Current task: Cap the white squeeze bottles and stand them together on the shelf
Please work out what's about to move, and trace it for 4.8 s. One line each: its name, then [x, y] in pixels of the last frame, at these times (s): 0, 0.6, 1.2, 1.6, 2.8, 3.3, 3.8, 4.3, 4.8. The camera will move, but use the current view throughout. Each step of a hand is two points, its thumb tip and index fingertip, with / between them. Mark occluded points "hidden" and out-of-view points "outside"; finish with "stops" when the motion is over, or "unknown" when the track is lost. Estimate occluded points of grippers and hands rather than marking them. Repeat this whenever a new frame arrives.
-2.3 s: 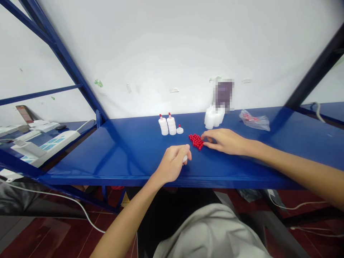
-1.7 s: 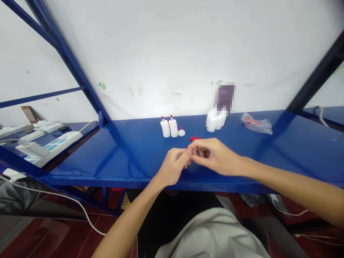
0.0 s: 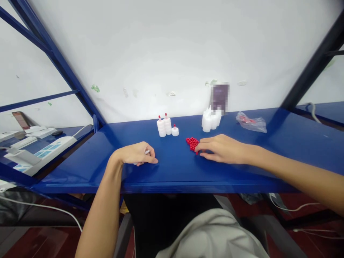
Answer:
white nozzle cap: [147, 152] [177, 168] [179, 151] [180, 141] [173, 128] stops
white nozzle cap: hidden hidden hidden [175, 168] [186, 167] [174, 158] [175, 164] [170, 171] [172, 119]
small red tip: hidden [181, 163] [182, 146] [183, 135] [172, 124] [172, 124] [172, 124] [172, 124] hidden
small red tip: hidden hidden hidden hidden hidden hidden [181, 153] [176, 160] [174, 138]
left hand: [159, 163]/[150, 164] [177, 149]/[180, 168] [177, 150]/[178, 172] [173, 148]/[178, 166] [197, 173]/[194, 165] [175, 143]/[184, 155] [178, 151]/[180, 168] [176, 160]/[174, 177] [172, 150]/[180, 156]
right hand: [204, 154]/[197, 155] [181, 165]/[181, 166] [176, 166]/[183, 173] [182, 134]/[183, 137] [204, 150]/[200, 149] [202, 151]/[204, 153] [180, 158]/[178, 158] [174, 164]/[173, 166] [175, 115]/[175, 116]

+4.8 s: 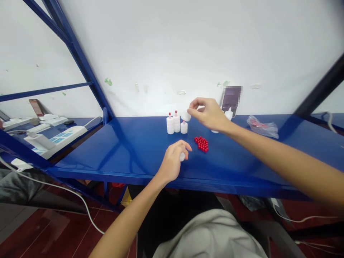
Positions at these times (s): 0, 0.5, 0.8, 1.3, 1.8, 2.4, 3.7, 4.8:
white nozzle cap: [182, 156] [186, 155] [190, 155] [185, 150] hidden hidden [185, 118] [185, 118]
stack of white nozzle caps: hidden hidden hidden hidden hidden hidden [217, 123] [230, 144]
small red tip: [186, 134] [185, 117] [185, 117] [185, 117] [185, 117] [185, 117] hidden hidden
small red tip: hidden hidden hidden [205, 149] [193, 149] hidden [184, 113] [184, 113]
left hand: [184, 146]/[191, 152] [188, 145]/[191, 156] [193, 147]/[196, 155] [192, 147]/[194, 155] [192, 149]/[187, 159] [190, 153]/[191, 154] [192, 147]/[195, 154] [186, 135]/[179, 142]
right hand: [188, 112]/[188, 113] [189, 116]/[189, 116] [212, 149]/[209, 149] [209, 153]/[208, 156] [196, 154]/[193, 153] [190, 158]/[187, 159] [224, 116]/[221, 116] [235, 136]/[236, 137]

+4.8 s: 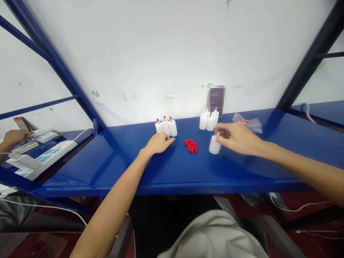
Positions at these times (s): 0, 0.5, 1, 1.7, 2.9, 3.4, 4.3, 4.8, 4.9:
stack of white nozzle caps: [215, 145] [179, 165] [179, 165] [179, 166] hidden [174, 161] hidden hidden hidden
small red tip: hidden hidden hidden [175, 155] hidden [160, 136] stops
left hand: [175, 140]/[168, 147] [157, 162]/[150, 167] [164, 143]/[169, 142] [168, 149]/[176, 160] [167, 154]/[169, 161] [171, 156]/[176, 164] [177, 155]/[176, 169] [173, 159]/[172, 171] [172, 157]/[171, 169]
right hand: [219, 138]/[219, 138] [199, 148]/[196, 148] [199, 154]/[199, 154] [180, 155]/[181, 157] [168, 132]/[167, 133] [186, 141]/[183, 142] [180, 161]/[177, 161] [175, 165]/[173, 165] [172, 164]/[171, 164]

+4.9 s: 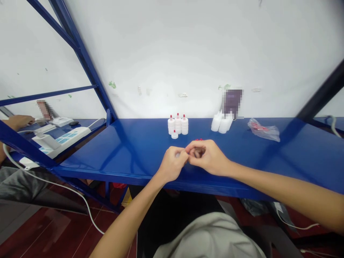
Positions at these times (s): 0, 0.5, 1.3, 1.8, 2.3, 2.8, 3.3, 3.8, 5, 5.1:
white nozzle cap: hidden hidden hidden hidden [181, 147] [174, 131] stops
small red tip: [189, 152] [183, 142] [176, 128] [176, 128] [176, 128] hidden hidden hidden hidden hidden
small red tip: hidden hidden hidden hidden [182, 138] [175, 126] stops
left hand: [187, 153]/[185, 164] [179, 145]/[187, 155] [186, 144]/[188, 159] [190, 147]/[190, 161] [179, 141]/[184, 147] [185, 147]/[190, 158] [185, 150]/[190, 160] [185, 148]/[190, 159] [181, 146]/[180, 146] [182, 148]/[180, 147]
right hand: [187, 159]/[186, 158] [177, 128]/[175, 129] [206, 151]/[204, 152] [193, 153]/[191, 153] [182, 141]/[182, 142] [177, 128]/[176, 127] [205, 150]/[203, 153] [202, 149]/[200, 149] [180, 149]/[180, 153] [179, 151]/[180, 152]

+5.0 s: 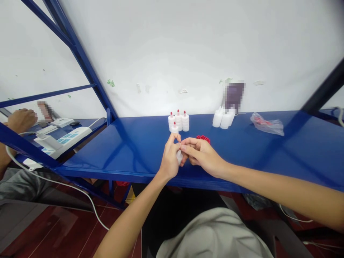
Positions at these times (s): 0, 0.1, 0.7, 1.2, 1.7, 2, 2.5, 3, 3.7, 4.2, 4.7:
stack of white nozzle caps: [179, 156] [179, 156] [176, 155] [179, 154] [181, 153] [183, 152] [183, 153] [183, 153] [183, 154] [179, 131] [176, 111]
white nozzle cap: hidden hidden [178, 139] [174, 125] stops
small red tip: hidden hidden [179, 131] [174, 118] stops
small red tip: hidden hidden hidden hidden hidden [190, 145] [185, 150] hidden hidden hidden hidden
left hand: [181, 143]/[180, 143] [183, 145]/[181, 143] [174, 137]/[176, 136] [189, 141]/[195, 145] [184, 140]/[191, 154] [183, 139]/[189, 142] [181, 138]/[188, 143] [187, 144]/[189, 145] [177, 134]/[183, 140] [171, 134]/[176, 143] [188, 146]/[190, 152]
right hand: [180, 146]/[180, 150] [179, 147]/[180, 149] [180, 131]/[179, 132] [180, 118]/[179, 119] [203, 145]/[202, 146] [192, 146]/[192, 147] [188, 153]/[188, 158] [183, 154]/[184, 165] [183, 157]/[187, 150] [177, 159]/[178, 149] [177, 104]/[183, 109]

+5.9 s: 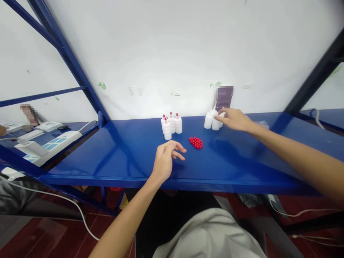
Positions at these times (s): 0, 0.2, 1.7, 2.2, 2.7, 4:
stack of white nozzle caps: [216, 123] [216, 125] [179, 162] [184, 161] [180, 166] [186, 154]
small red tip: hidden hidden hidden [188, 147] [181, 150] [177, 131]
left hand: [175, 143]/[184, 150] [178, 142]/[185, 145] [169, 142]/[173, 146] [199, 159]/[193, 157] [185, 150]/[184, 168] [188, 153]/[193, 163]
right hand: [215, 117]/[217, 116] [218, 117]/[218, 119] [203, 148]/[201, 148] [192, 147]/[191, 147] [187, 158]/[184, 158] [205, 144]/[207, 142]

